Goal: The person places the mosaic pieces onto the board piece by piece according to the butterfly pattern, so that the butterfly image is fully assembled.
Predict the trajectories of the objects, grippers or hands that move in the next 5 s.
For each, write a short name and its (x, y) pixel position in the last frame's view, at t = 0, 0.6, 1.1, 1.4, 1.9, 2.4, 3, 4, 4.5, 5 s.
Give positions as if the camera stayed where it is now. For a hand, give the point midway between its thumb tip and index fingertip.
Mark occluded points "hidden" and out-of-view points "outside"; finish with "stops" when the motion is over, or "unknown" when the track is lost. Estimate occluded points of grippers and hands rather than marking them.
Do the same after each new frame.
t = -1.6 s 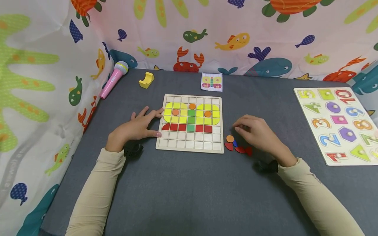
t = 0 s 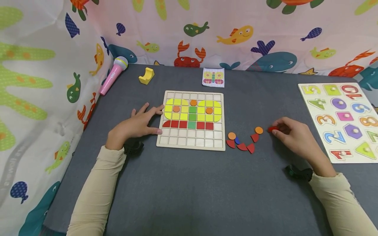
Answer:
red quarter-circle mosaic tile: (272, 130) (254, 124) (230, 125) (220, 125) stops
red quarter-circle mosaic tile: (231, 144) (231, 144) (231, 144) (231, 144) (231, 144) (231, 144) (231, 144) (235, 141) (232, 133) (203, 131)
right hand: (272, 129) (254, 124) (231, 125) (221, 125) (218, 126) (219, 127) (227, 136) (237, 143) (232, 133) (204, 131)

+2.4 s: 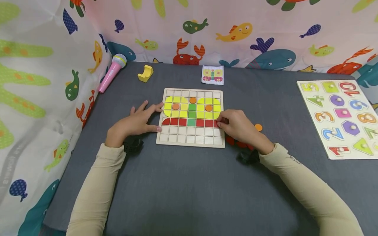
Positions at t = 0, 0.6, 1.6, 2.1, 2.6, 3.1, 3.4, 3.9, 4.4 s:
red quarter-circle mosaic tile: (230, 140) (230, 140) (235, 139) (232, 131) (202, 128) (176, 128) (168, 125) (166, 129) (165, 130)
right hand: (218, 124) (227, 134) (237, 140) (232, 130) (204, 129) (178, 126) (170, 124) (167, 127) (166, 128)

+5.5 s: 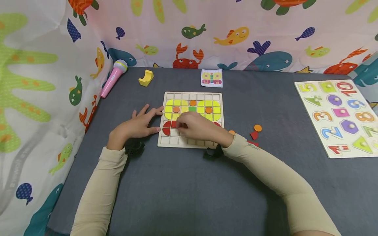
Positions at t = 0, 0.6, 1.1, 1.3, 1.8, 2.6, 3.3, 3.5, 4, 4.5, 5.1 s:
orange round mosaic tile: (232, 132) (232, 132) (232, 132) (231, 134) (231, 134) (219, 129) (192, 130) (184, 130) (174, 131) stops
right hand: (180, 130) (215, 126) (236, 127) (232, 130) (230, 134) (220, 128) (194, 129) (186, 129) (176, 130) (176, 132) (188, 129)

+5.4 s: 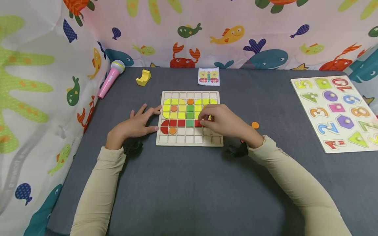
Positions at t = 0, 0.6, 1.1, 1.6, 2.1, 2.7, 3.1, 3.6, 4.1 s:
red quarter-circle mosaic tile: (251, 133) (251, 133) (251, 133) (251, 133) (253, 132) (251, 130) (242, 129) (222, 127) (197, 131)
right hand: (201, 123) (235, 119) (251, 125) (251, 133) (254, 133) (253, 129) (244, 128) (225, 126) (200, 130)

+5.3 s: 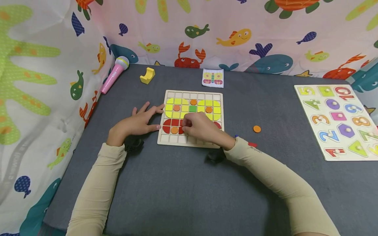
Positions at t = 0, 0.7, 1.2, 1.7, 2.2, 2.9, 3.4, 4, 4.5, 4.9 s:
blue semicircle mosaic tile: (237, 136) (237, 136) (237, 136) (237, 137) (237, 137) (234, 130) (216, 124) (200, 128) (191, 131) (190, 131)
right hand: (186, 129) (189, 128) (217, 127) (235, 131) (238, 137) (235, 130) (217, 125) (202, 129) (192, 132) (191, 133)

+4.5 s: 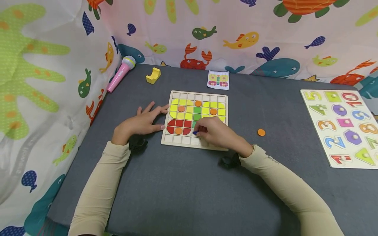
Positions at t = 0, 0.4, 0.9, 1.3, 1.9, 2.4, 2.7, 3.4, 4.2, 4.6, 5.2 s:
red quarter-circle mosaic tile: (251, 149) (251, 149) (251, 149) (251, 149) (251, 149) (251, 149) (251, 149) (250, 145) (241, 138) (225, 133) (204, 132)
right hand: (196, 133) (196, 134) (197, 133) (198, 132) (216, 131) (239, 135) (246, 141) (248, 147) (241, 138) (226, 133) (207, 133)

